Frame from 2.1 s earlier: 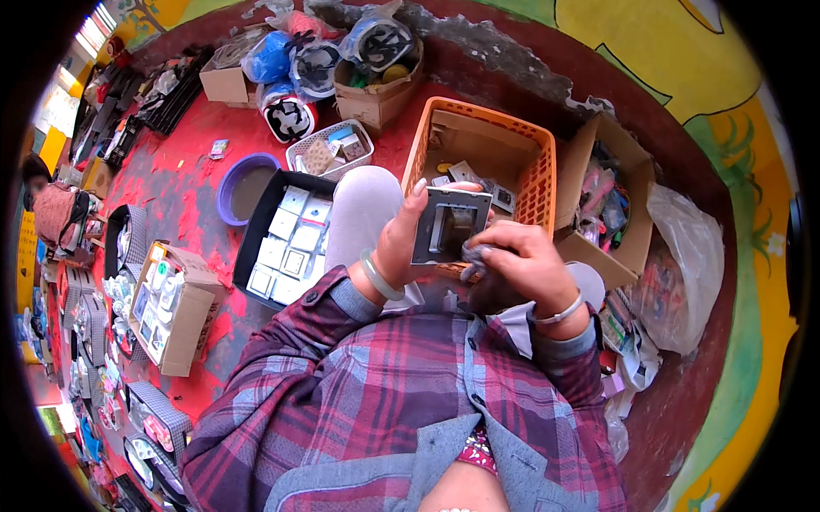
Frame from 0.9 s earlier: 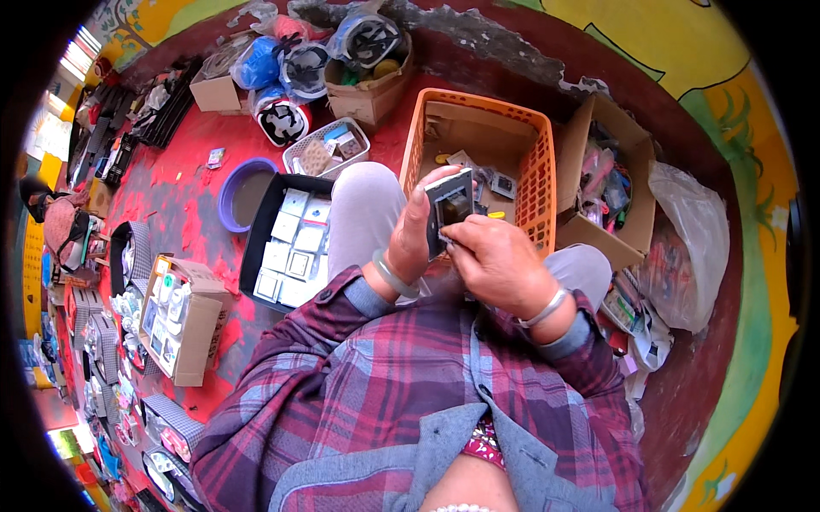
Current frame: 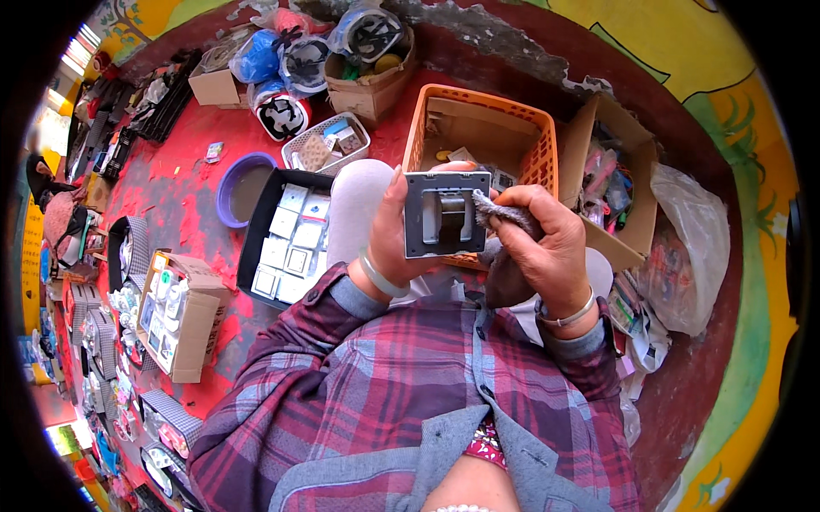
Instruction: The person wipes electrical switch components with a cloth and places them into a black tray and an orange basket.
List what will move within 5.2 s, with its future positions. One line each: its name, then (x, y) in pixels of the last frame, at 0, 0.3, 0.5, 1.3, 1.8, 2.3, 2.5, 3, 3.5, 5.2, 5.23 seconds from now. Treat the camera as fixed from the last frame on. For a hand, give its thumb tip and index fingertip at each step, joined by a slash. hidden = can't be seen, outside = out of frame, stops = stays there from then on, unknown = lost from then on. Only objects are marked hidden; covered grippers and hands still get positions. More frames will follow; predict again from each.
square white switch plate with grey back: (446, 214) (452, 217) (451, 213) (449, 220) (442, 204) (444, 199) (448, 200) (454, 206) (471, 230) (459, 222) (459, 223)
grey cleaning cloth: (507, 243) (487, 230) (482, 248) (482, 255) (553, 249) (474, 263) (451, 247) (451, 265) (523, 219) (560, 231) (556, 234)
left hand: (394, 164)/(470, 162) (402, 172)/(473, 168) (400, 170)/(469, 163) (409, 180)/(469, 170) (391, 158)/(464, 156) (390, 180)/(448, 144) (406, 196)/(447, 147) (412, 180)/(459, 162) (428, 180)/(493, 186) stops
right hand: (498, 224)/(500, 200) (482, 225)/(477, 199) (483, 225)/(475, 193) (492, 253)/(478, 243) (559, 222)/(547, 208) (469, 240)/(473, 221) (459, 240)/(462, 224) (463, 242)/(454, 222) (557, 188)/(569, 171) (571, 196)/(580, 185) (568, 198)/(577, 187)

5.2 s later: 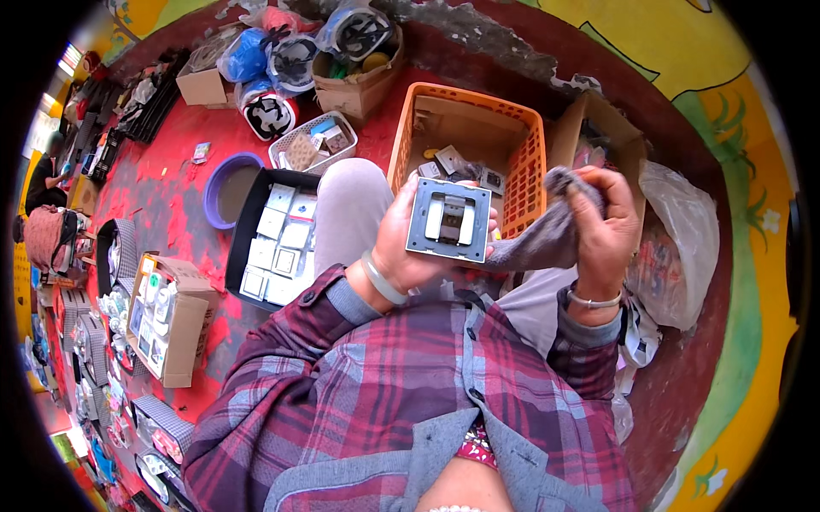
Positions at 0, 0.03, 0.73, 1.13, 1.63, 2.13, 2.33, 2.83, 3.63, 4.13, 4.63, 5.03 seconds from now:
square white switch plate with grey back: (448, 220) (449, 220) (450, 222) (457, 227) (453, 225) (444, 221) (445, 227) (437, 221) (468, 236) (443, 209) (421, 191) (432, 196)
grey cleaning cloth: (551, 228) (547, 231) (482, 233) (496, 221) (482, 253) (472, 251) (473, 266) (463, 275) (476, 285) (471, 283) (470, 272) (470, 252)
left hand: (417, 175)/(480, 185) (416, 175)/(479, 184) (414, 173)/(472, 178) (420, 176)/(479, 183) (414, 183)/(470, 178) (403, 179)/(458, 175) (411, 184)/(463, 187) (405, 183)/(451, 180) (452, 247)/(480, 212) (413, 174)/(462, 172) (377, 152)/(439, 148) (389, 155)/(447, 152)
right hand: (562, 193)/(571, 182) (559, 196)/(567, 184) (484, 235)/(477, 209) (488, 219)/(490, 202) (480, 223)/(484, 207) (474, 231)/(468, 202) (473, 235)/(465, 212) (456, 247)/(446, 231) (474, 258)/(463, 257) (474, 264)/(455, 257) (482, 245)/(464, 232) (472, 221)/(477, 204)

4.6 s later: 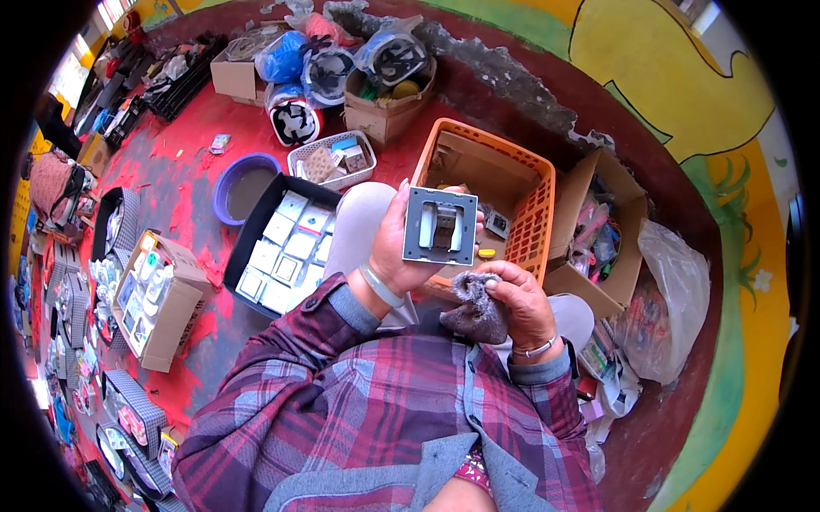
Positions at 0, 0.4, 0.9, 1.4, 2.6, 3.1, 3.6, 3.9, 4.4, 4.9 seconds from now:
square white switch plate with grey back: (441, 227) (451, 233) (459, 231) (455, 223) (461, 223) (423, 206) (449, 230) (457, 237) (461, 244) (432, 219)
grey cleaning cloth: (475, 307) (481, 289) (466, 259) (464, 260) (445, 291) (508, 287) (486, 266) (480, 278) (473, 286) (519, 311)
left hand: (406, 183)/(464, 189) (418, 188)/(470, 194) (429, 210)/(469, 195) (428, 209)/(464, 187) (443, 234)/(461, 195) (379, 167)/(444, 157) (410, 181)/(476, 183) (410, 192)/(481, 190) (422, 217)/(476, 201) (390, 176)/(455, 178)
right hand: (490, 284)/(475, 270) (487, 261)/(493, 247) (458, 257)/(461, 235) (468, 254)/(471, 230) (457, 266)/(448, 249) (539, 251)/(522, 232) (497, 238)/(502, 218) (490, 253)/(488, 228) (487, 258)/(481, 233) (550, 290)/(529, 280)

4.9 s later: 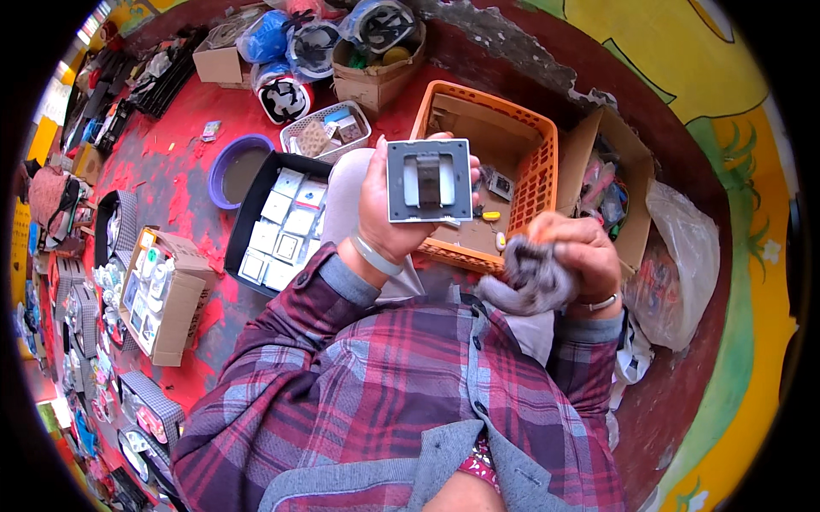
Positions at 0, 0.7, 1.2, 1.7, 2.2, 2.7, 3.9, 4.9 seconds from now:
square white switch plate with grey back: (429, 180) (442, 179) (444, 181) (467, 197) (485, 226) (461, 202) (463, 209) (480, 235)
grey cleaning cloth: (528, 276) (573, 235) (458, 182) (561, 214) (519, 207) (518, 241) (526, 251) (515, 268)
left hand: (381, 139)/(451, 136) (394, 136)/(462, 138) (452, 178)/(487, 167) (435, 149)/(493, 160) (466, 171)/(517, 194) (423, 154)/(484, 161) (427, 159)/(491, 171) (458, 186)/(511, 204)
right hand: (560, 253)/(537, 242) (625, 192)/(611, 176) (459, 210)/(458, 171) (578, 184)/(559, 160) (536, 172)/(511, 171) (520, 209)/(507, 190) (534, 217)/(522, 203) (508, 233)/(496, 212)

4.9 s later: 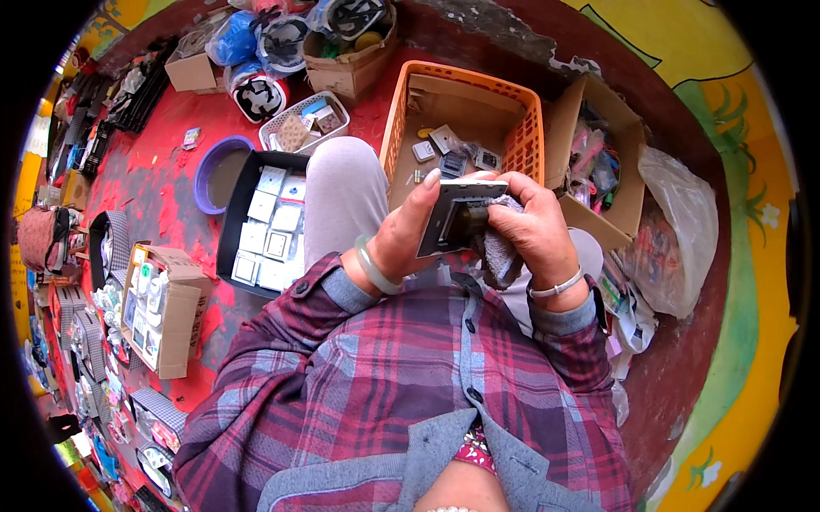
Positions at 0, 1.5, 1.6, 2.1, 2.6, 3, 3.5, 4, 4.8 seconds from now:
square white switch plate with grey back: (460, 215) (460, 206) (459, 206) (452, 201) (421, 174) (431, 183) (445, 197) (455, 201) (462, 196)
grey cleaning cloth: (501, 246) (487, 243) (486, 244) (480, 245) (505, 238) (503, 239) (498, 229) (474, 223) (469, 238)
left hand: (429, 166)/(491, 179) (422, 162)/(486, 171) (422, 166)/(482, 169) (415, 156)/(472, 158) (374, 141)/(442, 137) (391, 148)/(454, 150) (412, 150)/(473, 158) (428, 168)/(474, 162) (440, 169)/(476, 162)
right hand: (490, 210)/(476, 188) (484, 188)/(470, 175) (482, 189)/(471, 174) (460, 204)/(476, 169) (508, 205)/(501, 197) (509, 200)/(500, 194) (502, 193)/(493, 188) (473, 195)/(477, 185) (457, 215)/(481, 149)

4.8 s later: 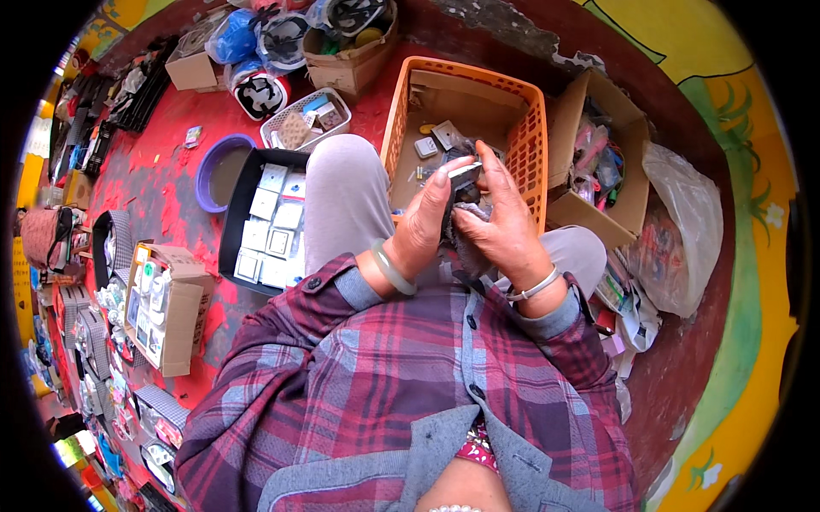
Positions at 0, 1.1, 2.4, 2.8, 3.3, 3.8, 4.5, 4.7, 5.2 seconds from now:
square white switch plate with grey back: (461, 195) (422, 169) (473, 198) (471, 190) (454, 192) (452, 200) (463, 203) (456, 198) (452, 188)
grey cleaning cloth: (469, 237) (506, 223) (501, 250) (505, 251) (512, 232) (479, 178) (519, 199) (548, 199) (440, 205)
left hand: (438, 168)/(475, 159) (374, 135)/(441, 128) (487, 237)/(485, 148) (467, 197)/(454, 128) (422, 145)/(474, 159) (428, 150)/(486, 157) (428, 150)/(490, 171) (420, 147)/(484, 166) (420, 151)/(475, 164)
right hand: (457, 213)/(481, 146) (522, 182)/(513, 173) (501, 192)/(479, 181) (502, 199)/(490, 180) (514, 195)/(502, 178) (494, 187)/(509, 140) (541, 177)/(534, 167) (577, 175)/(560, 162) (445, 226)/(444, 185)

